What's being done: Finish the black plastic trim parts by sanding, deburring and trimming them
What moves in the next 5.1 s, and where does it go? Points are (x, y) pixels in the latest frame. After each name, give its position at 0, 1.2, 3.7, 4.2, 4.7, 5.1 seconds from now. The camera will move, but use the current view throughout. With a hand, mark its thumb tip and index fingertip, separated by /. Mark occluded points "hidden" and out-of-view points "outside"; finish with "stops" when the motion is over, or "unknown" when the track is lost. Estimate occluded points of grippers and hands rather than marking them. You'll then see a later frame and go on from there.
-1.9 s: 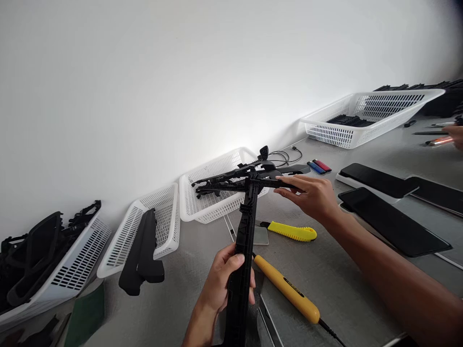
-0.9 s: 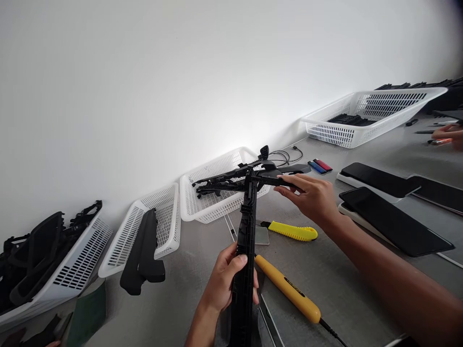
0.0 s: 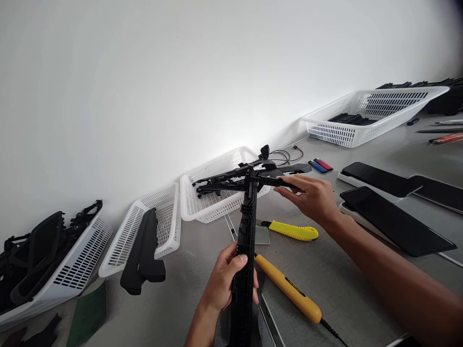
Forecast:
long black plastic trim part: (244, 265) (221, 262) (156, 276) (254, 272) (233, 276) (236, 264)
black caliper: (280, 182) (271, 212) (282, 216) stops
yellow utility knife: (289, 230) (289, 230) hidden (263, 229) (242, 247) (254, 222)
left hand: (247, 253)/(251, 258) (213, 237)/(229, 248) (168, 262)/(168, 250) unknown
right hand: (276, 187)/(276, 181) (269, 213)/(274, 213) unknown

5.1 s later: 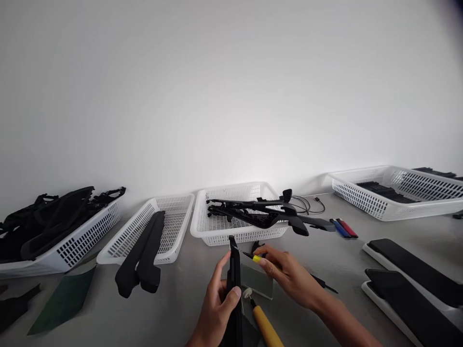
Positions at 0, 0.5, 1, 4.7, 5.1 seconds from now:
long black plastic trim part: (234, 304) (233, 303) (235, 306) (226, 330) (225, 330)
yellow utility knife: (265, 262) (269, 268) (272, 271) (264, 294) (261, 298)
left hand: (238, 279)/(227, 252) (237, 285)/(228, 257) (240, 285)/(231, 259) (217, 263)/(230, 254) unknown
right hand: (258, 258)/(253, 262) (258, 263)/(255, 271) (262, 267)/(257, 269) (253, 294)/(252, 305) (249, 300)/(248, 311)

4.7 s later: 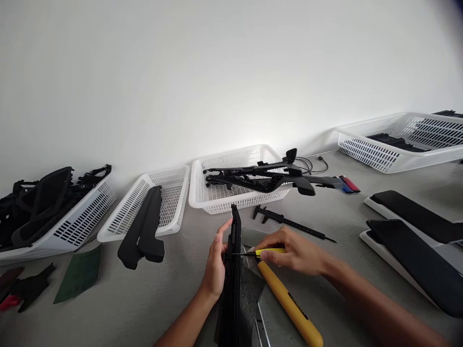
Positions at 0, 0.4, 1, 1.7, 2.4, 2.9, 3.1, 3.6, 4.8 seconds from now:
yellow utility knife: (266, 253) (264, 256) (262, 256) (262, 257) (267, 248) (272, 235) (273, 231) (275, 229) (278, 226)
right hand: (257, 255)/(255, 262) (253, 261)/(252, 268) (251, 260)/(249, 267) (251, 260)/(250, 266) (257, 251)/(260, 261) (261, 235)/(268, 249) (262, 229)/(268, 242) (265, 227)/(267, 238) (267, 225)/(269, 237)

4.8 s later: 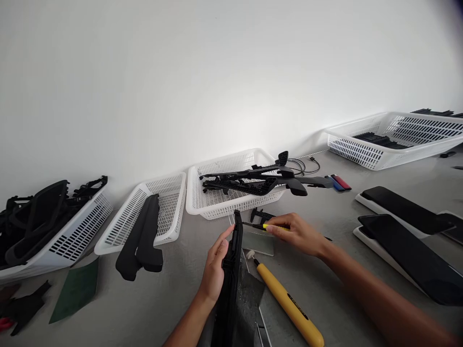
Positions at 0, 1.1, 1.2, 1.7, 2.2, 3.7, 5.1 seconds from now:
long black plastic trim part: (230, 285) (229, 285) (229, 285) (230, 286) (230, 284) (232, 284) (235, 275)
yellow utility knife: (274, 227) (267, 235) (268, 236) (268, 228) (267, 245) (268, 224) (267, 239)
left hand: (226, 237)/(234, 225) (223, 236)/(229, 224) (223, 236)/(229, 224) (229, 242)/(232, 224) (228, 240)/(232, 225) (235, 253)/(229, 225) (236, 250)/(243, 245)
right hand: (263, 228)/(266, 239) (257, 236)/(260, 247) (257, 237)/(259, 247) (258, 227)/(258, 235) (256, 246)/(261, 257) (259, 228)/(254, 221) (256, 241)/(259, 245)

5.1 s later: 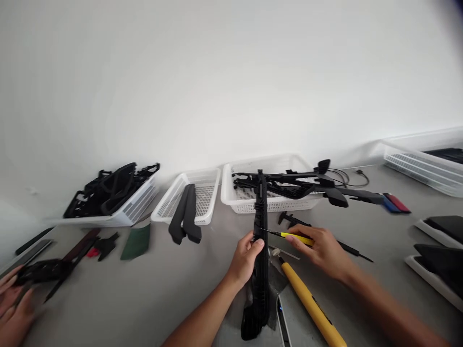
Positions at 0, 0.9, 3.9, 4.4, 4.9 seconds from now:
long black plastic trim part: (260, 260) (256, 252) hidden hidden (267, 267)
yellow utility knife: (295, 238) (285, 245) (317, 236) (333, 261) (328, 253)
right hand: (285, 237)/(285, 242) (287, 250)/(277, 241) (321, 248)/(325, 248) (336, 269)/(330, 285) (331, 252)/(333, 272)

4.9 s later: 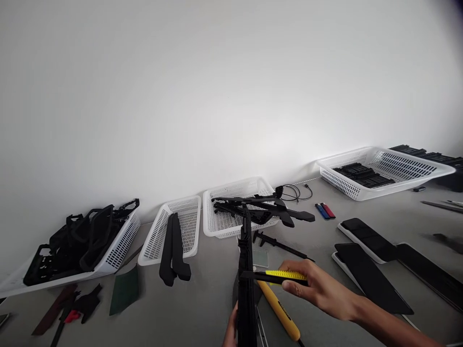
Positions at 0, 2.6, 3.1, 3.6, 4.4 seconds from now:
long black plastic trim part: (247, 292) (255, 296) (262, 305) (265, 301) (266, 300)
yellow utility knife: (281, 276) (290, 280) (298, 295) (296, 303) (296, 293)
left hand: (239, 317)/(242, 287) (265, 326)/(269, 316) (273, 326)/(272, 319) (274, 312)/(280, 332) (258, 309)/(281, 327)
right hand: (280, 277)/(286, 287) (282, 285)/(300, 296) (287, 298)/(303, 314) (287, 304)/(296, 316) (292, 292)/(288, 290)

